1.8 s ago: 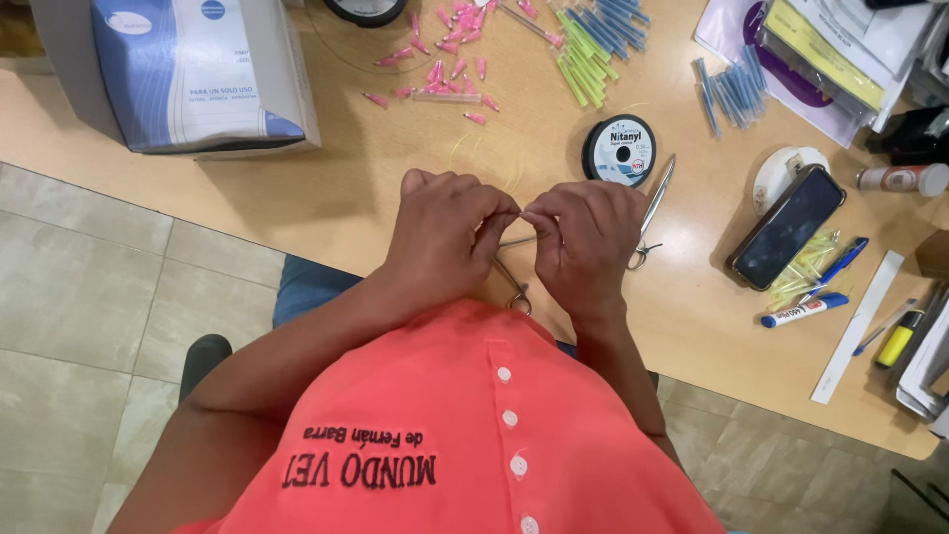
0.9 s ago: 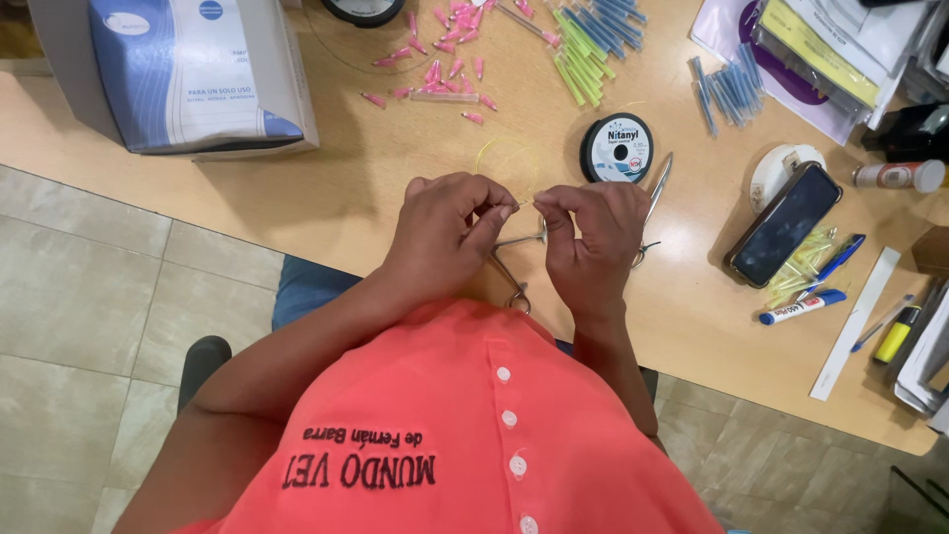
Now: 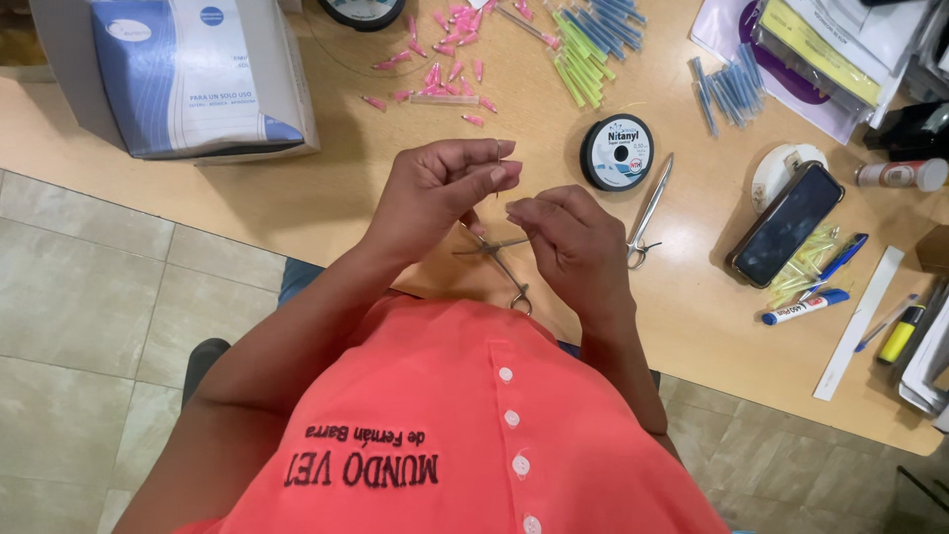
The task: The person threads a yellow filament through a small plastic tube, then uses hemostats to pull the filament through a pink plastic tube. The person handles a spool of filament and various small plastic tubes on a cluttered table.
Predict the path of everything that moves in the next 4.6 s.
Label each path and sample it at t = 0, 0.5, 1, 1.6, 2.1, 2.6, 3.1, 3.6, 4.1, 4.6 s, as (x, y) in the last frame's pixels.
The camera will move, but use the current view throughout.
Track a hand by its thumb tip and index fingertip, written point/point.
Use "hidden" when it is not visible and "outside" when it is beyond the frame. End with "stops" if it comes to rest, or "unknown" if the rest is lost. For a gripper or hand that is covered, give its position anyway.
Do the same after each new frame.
thin yellow filament: (500, 190) (535, 216) (524, 196) (531, 223) (538, 226) (546, 220) (548, 225) (543, 226) (527, 155) (514, 156)
left hand: (503, 175)/(512, 146) (516, 239)/(535, 211) (505, 228)/(528, 192) (518, 252)/(546, 222) (518, 256)/(546, 230) (537, 252)/(561, 218) (538, 259)/(565, 226) (530, 257)/(557, 230) (527, 182)/(538, 143) (511, 182)/(524, 143)
right hand: (520, 209)/(512, 215) (548, 178)/(541, 182) (539, 198)/(534, 196) (555, 178)/(547, 176) (564, 174)/(557, 172) (567, 177)/(560, 176) (573, 182)/(567, 178) (570, 190)/(556, 188) (528, 210)/(529, 211) (592, 185)/(588, 188)

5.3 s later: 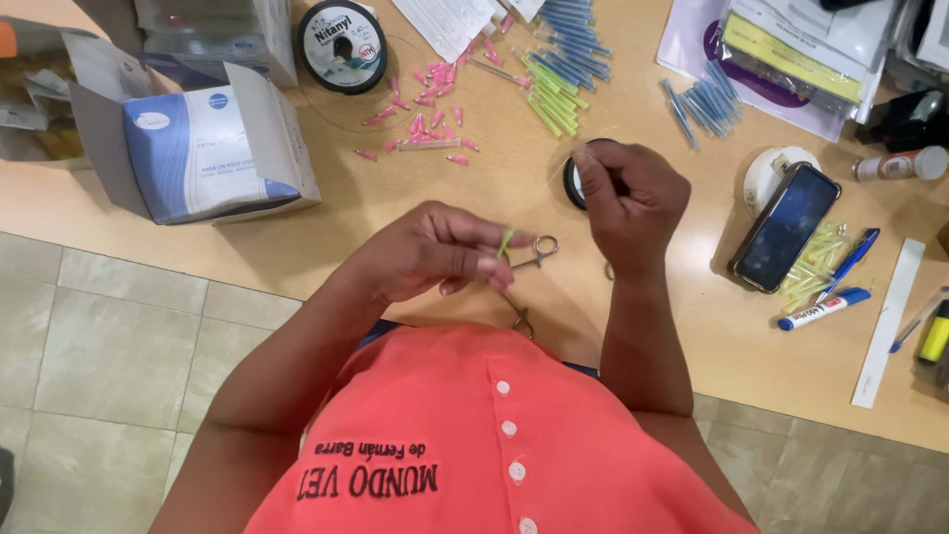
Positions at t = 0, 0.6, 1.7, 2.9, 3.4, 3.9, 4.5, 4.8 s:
thin yellow filament: (506, 242) (511, 209) (497, 231) (489, 272) (490, 258) (498, 248) (512, 233) (509, 234)
left hand: (492, 268)/(520, 238) (499, 228)/(516, 205) (487, 256)/(501, 242) (484, 289)/(494, 272) (486, 277)/(498, 259) (490, 260)/(501, 241) (493, 232)/(496, 237) (486, 235)/(494, 228)
right hand: (579, 148)/(583, 158) (520, 222)/(519, 222) (513, 228)/(510, 215) (507, 278)/(498, 268) (503, 263)/(501, 255) (510, 239)/(514, 244) (534, 219)/(534, 233) (536, 218)/(532, 234)

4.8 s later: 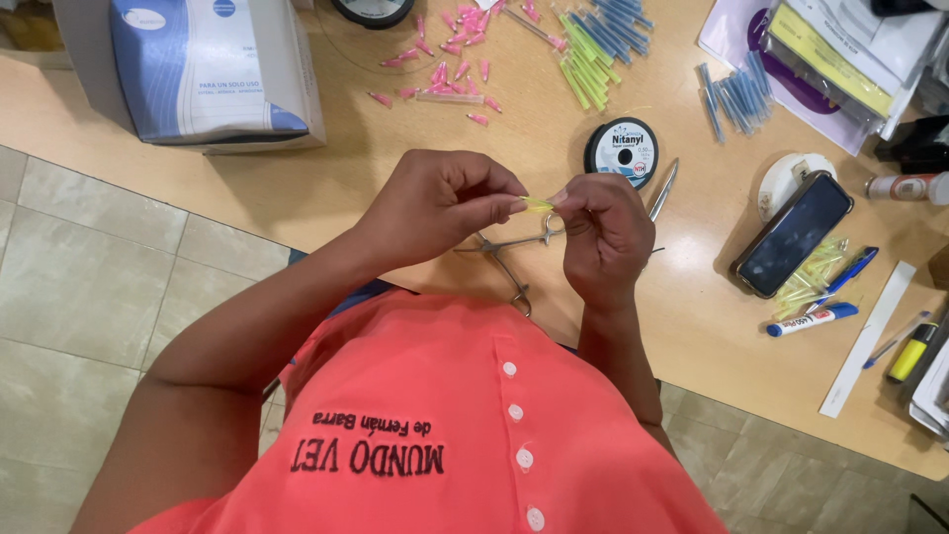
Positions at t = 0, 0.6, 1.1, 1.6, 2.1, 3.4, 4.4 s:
thin yellow filament: (537, 205) (536, 202) (531, 180) hidden hidden (560, 177) (557, 183)
left hand: (512, 203)/(522, 196) (513, 211)/(519, 195) (503, 184)/(509, 182) (504, 216)/(504, 207) (495, 218)/(497, 203) (503, 163)/(541, 160) (521, 176)/(555, 174)
right hand: (568, 191)/(561, 208) (566, 193)/(564, 206) (491, 229)/(544, 151) (496, 223)/(496, 204) (512, 204)/(503, 204) (577, 174)/(573, 174) (575, 177)/(568, 177)

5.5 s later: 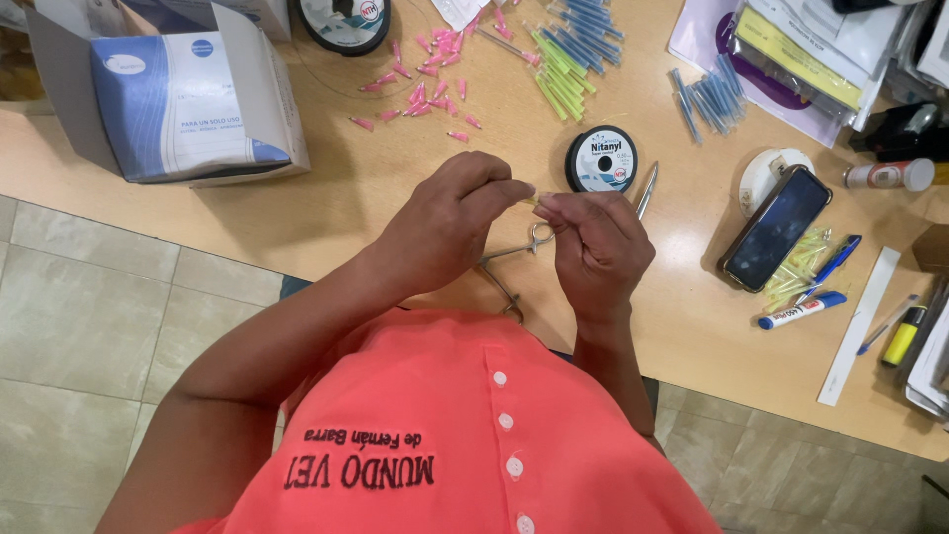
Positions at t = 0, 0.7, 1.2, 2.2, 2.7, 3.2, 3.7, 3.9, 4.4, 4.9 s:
thin yellow filament: (531, 200) (539, 208) (546, 211) (533, 234) (530, 232) (524, 237) (518, 234) (518, 232) (525, 235) (529, 234)
left hand: (500, 192)/(525, 195) (508, 198)/(523, 201) (507, 212)/(534, 205) (517, 240)/(519, 243) (503, 240)/(511, 243) (504, 243)/(514, 243) (508, 238)/(519, 230) (506, 234)/(516, 206) (511, 238)/(519, 213) (524, 249)/(528, 228)
right hand: (542, 199)/(544, 200) (532, 210)/(547, 186) (524, 248)/(588, 155) (519, 247)/(529, 222) (530, 245)/(543, 210) (527, 239)/(533, 226) (525, 233)/(529, 239) (515, 232)/(521, 233) (530, 238)/(538, 225) (533, 240)/(543, 226)

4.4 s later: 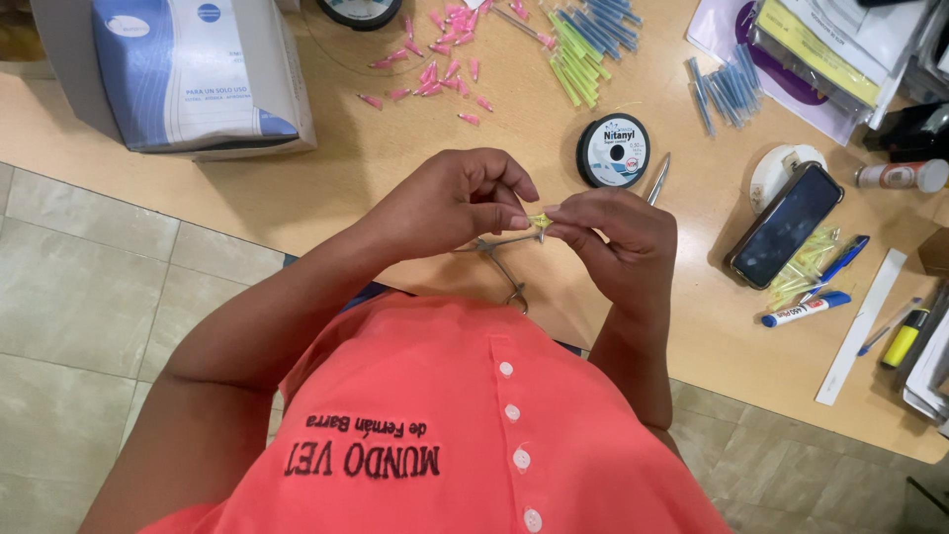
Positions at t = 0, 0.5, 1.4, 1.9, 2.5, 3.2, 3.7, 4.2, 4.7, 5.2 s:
thin yellow filament: (540, 221) (544, 221) (539, 219) (537, 214) (536, 181) hidden hidden hidden hidden hidden
needle with pink hub: (523, 27) (523, 27) (523, 27) (523, 27) (523, 27) hidden hidden hidden hidden (496, 178)
left hand: (525, 224)/(534, 199) (539, 235)/(544, 214) (529, 226)/(537, 219) (528, 220)/(541, 188) (530, 194)/(532, 167) (537, 42)/(541, 35) (496, 199)/(502, 198) (483, 229)/(483, 227) (484, 211)/(492, 212) (478, 175)/(475, 172)
right hand: (545, 224)/(554, 211) (547, 227)/(559, 212) (545, 215)/(548, 216) (545, 210)/(544, 211) (532, 193)/(547, 177) (566, 120)/(571, 115) (519, 185)/(523, 188) (506, 212)/(520, 231) (506, 206)/(516, 211) (514, 187)/(531, 163)

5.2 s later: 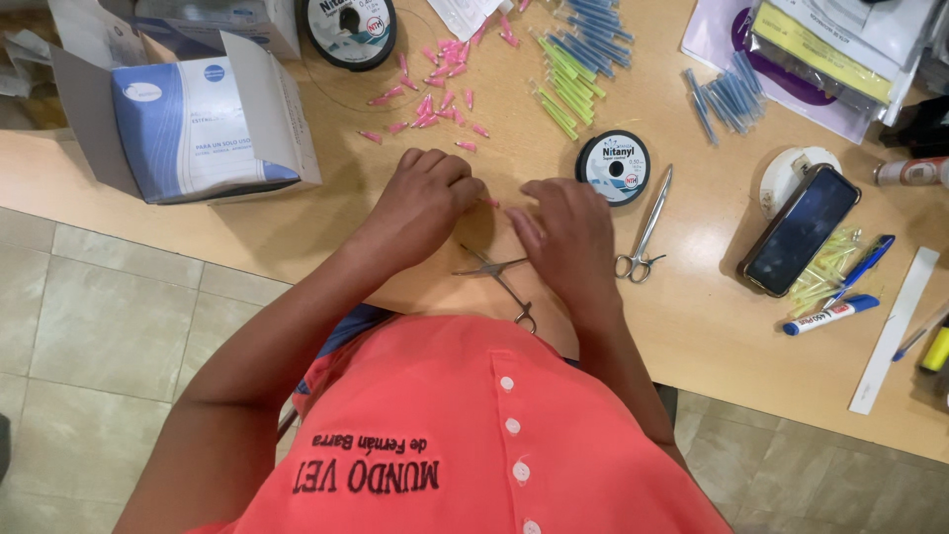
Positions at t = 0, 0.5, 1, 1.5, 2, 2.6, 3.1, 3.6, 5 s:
black Nitanyl spool of yellow-green filament: (614, 168) (602, 175) (558, 208) (541, 198) (537, 201) (608, 152) (596, 175) (626, 166) (619, 197)
left hand: (473, 200)/(470, 198) (503, 213)/(502, 186) (532, 187)/(546, 169) (509, 165)/(510, 159) (499, 152)/(507, 146) (552, 223)/(547, 177) (561, 214)/(553, 180) (518, 180)/(521, 158) (448, 156)/(465, 160)
right hand: (508, 211)/(523, 187) (567, 202)/(638, 127) (526, 225)/(578, 215) (511, 252)/(628, 186) (565, 193)/(571, 165) (616, 169)/(595, 150) (616, 190)/(610, 169) (642, 191)/(653, 156) (650, 176)/(650, 156)

